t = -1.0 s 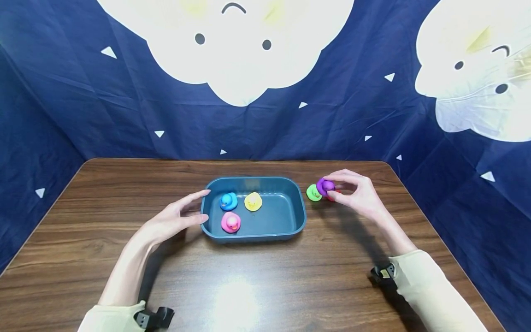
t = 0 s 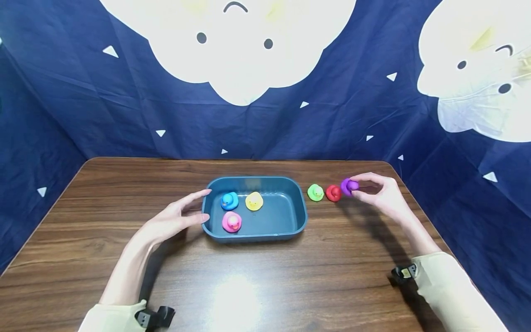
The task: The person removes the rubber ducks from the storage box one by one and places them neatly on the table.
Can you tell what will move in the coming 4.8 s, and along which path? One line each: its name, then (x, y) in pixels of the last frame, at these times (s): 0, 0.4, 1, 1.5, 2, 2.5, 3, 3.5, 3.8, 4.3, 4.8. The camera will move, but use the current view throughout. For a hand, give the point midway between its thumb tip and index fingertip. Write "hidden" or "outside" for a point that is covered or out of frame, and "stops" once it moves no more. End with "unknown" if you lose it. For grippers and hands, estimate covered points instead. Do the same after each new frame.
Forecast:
right hand: (346, 186) (350, 188) (351, 190) (350, 192) (349, 193) (348, 193) (348, 194) (349, 191) (353, 183) (350, 173) (333, 173)

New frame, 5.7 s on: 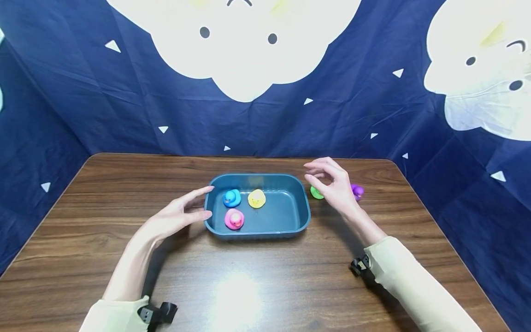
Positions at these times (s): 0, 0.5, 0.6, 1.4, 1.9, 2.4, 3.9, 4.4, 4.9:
right hand: (299, 172) (280, 171) (276, 171) (251, 183) (246, 191) (245, 194) (244, 201) stops

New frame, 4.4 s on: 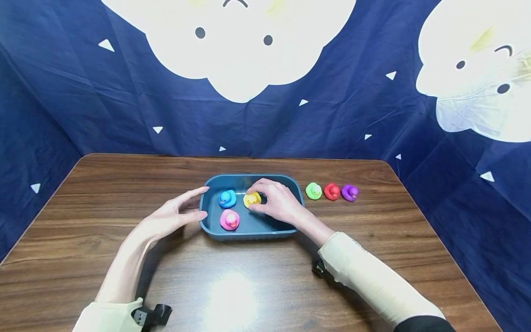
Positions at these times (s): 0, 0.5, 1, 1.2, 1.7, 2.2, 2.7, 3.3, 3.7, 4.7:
yellow rubber duck: (252, 199) (252, 199) (252, 199) (252, 198) (252, 194) (251, 191) (256, 189) (265, 189) (271, 189) (296, 187)
right hand: (239, 202) (240, 203) (240, 201) (240, 199) (239, 195) (240, 193) (245, 190) (254, 190) (260, 188) (286, 187)

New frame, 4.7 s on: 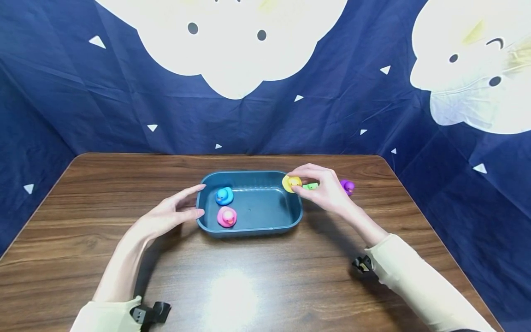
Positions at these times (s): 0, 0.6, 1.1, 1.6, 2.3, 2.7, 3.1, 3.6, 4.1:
yellow rubber duck: (292, 183) (306, 185) (313, 191) (314, 198) (313, 204) stops
right hand: (283, 182) (297, 186) (305, 192) (306, 198) (307, 203) (307, 206) (307, 204) (308, 189) (289, 185)

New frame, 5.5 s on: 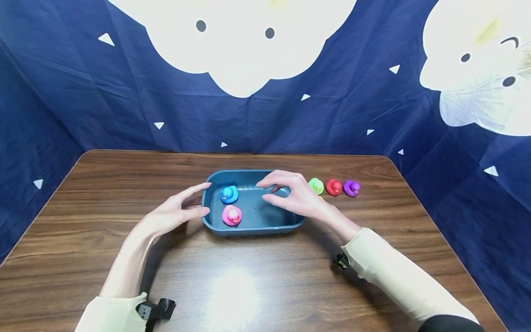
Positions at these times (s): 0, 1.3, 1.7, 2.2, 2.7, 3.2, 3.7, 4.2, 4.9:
pink rubber duck: (231, 215) (231, 215) (231, 215) (231, 215) (232, 215) (232, 215) (233, 214) (237, 212) (248, 206)
right hand: (252, 194) (226, 208) (223, 215) (222, 218) (223, 220) (223, 220) (223, 217) (227, 214) (239, 209)

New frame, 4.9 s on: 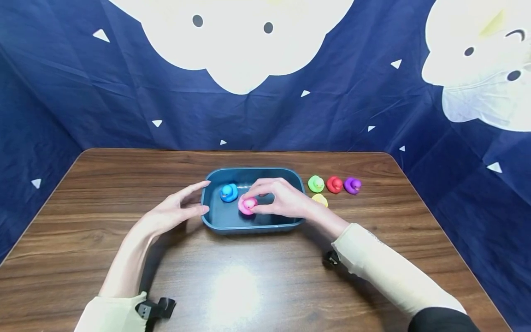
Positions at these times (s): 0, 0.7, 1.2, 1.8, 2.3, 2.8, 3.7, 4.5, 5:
pink rubber duck: (248, 205) (262, 198) (275, 193) (293, 189) (308, 186) (320, 186) (335, 192) (339, 200) (339, 201)
right hand: (238, 207) (254, 201) (269, 195) (287, 190) (302, 187) (315, 187) (331, 192) (334, 200) (334, 202)

